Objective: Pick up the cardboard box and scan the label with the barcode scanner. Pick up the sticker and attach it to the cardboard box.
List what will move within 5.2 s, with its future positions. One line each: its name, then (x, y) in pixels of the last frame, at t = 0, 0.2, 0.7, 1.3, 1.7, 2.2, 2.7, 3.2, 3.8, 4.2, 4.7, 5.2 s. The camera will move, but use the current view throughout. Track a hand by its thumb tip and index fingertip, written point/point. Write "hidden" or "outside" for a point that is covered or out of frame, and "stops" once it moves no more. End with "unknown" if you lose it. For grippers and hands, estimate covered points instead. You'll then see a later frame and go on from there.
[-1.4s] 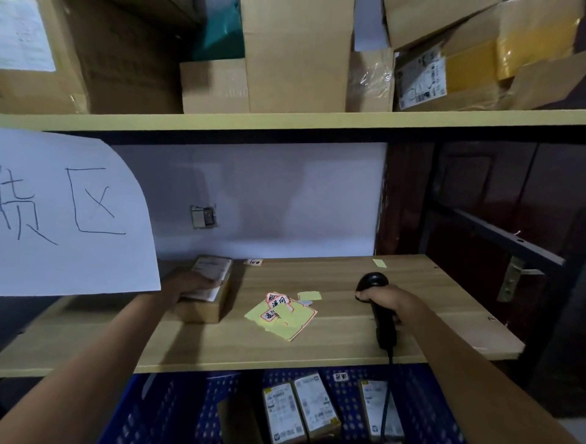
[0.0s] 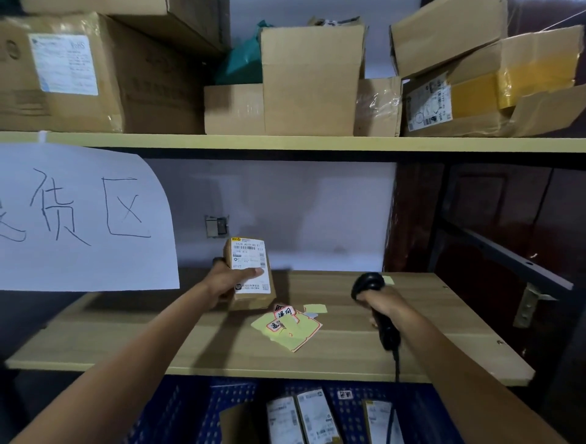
small cardboard box with white label: (249, 273) (245, 280) (246, 290) (242, 294) (242, 293) (245, 288) (252, 288) (264, 283) (267, 279) (265, 285) (252, 279) (261, 274)
red-bordered white sticker: (285, 312) (285, 312) (285, 312) (280, 313) (288, 297) (292, 294) (294, 302) (296, 288) (300, 284) (298, 276) (307, 296) (288, 297)
left hand: (260, 278)/(255, 269) (254, 280)/(254, 278) (255, 286)/(254, 290) (252, 290)/(250, 292) (252, 291)/(249, 294) (255, 288)/(252, 284) (261, 288)/(258, 280) (267, 276)/(275, 279) (274, 282)/(276, 271) (274, 290)/(271, 276) (254, 264)/(257, 271) (261, 256)/(269, 262)
right hand: (355, 299)/(363, 300) (360, 304)/(370, 307) (363, 286)/(382, 305) (289, 310)/(286, 313) (295, 295)/(286, 291) (298, 281)/(297, 282) (292, 294)/(293, 286) (287, 283)/(288, 288) (299, 284)/(295, 283) (307, 275)/(305, 270) (302, 289)/(300, 291) (283, 298)/(293, 306)

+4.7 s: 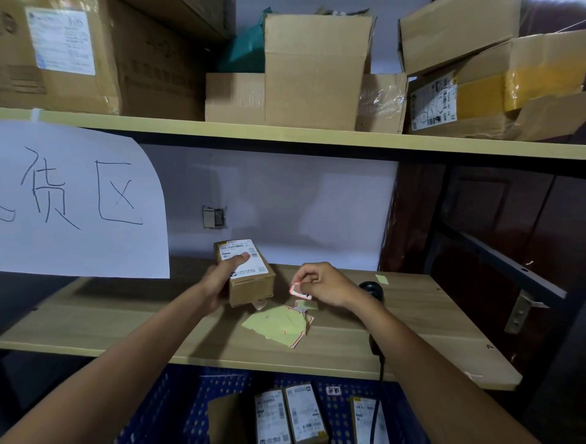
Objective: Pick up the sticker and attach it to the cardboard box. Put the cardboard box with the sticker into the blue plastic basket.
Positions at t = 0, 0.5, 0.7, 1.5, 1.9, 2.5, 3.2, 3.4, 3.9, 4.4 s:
small cardboard box with white label: (245, 271) (254, 267) (252, 266) (261, 269) (265, 269) (252, 276) (266, 282) (267, 286) (278, 321) (267, 439)
red-bordered white sticker: (299, 291) (280, 291) (275, 290) (296, 285) (299, 285) (293, 275) (273, 282) (275, 280) (283, 331) (271, 422)
left hand: (249, 257)/(251, 263) (255, 249)/(263, 256) (252, 248)/(260, 255) (264, 256)/(268, 259) (267, 257)/(272, 259) (256, 260)/(262, 268) (271, 264)/(276, 276) (265, 257)/(274, 280) (267, 306)/(264, 310) (252, 383)/(247, 427)
right hand: (294, 284)/(293, 285) (275, 292)/(284, 300) (264, 297)/(275, 298) (304, 286)/(301, 289) (305, 289)/(304, 290) (291, 275)/(287, 274) (267, 285)/(271, 268) (271, 296)/(272, 266) (288, 331)/(283, 309) (276, 419)/(267, 403)

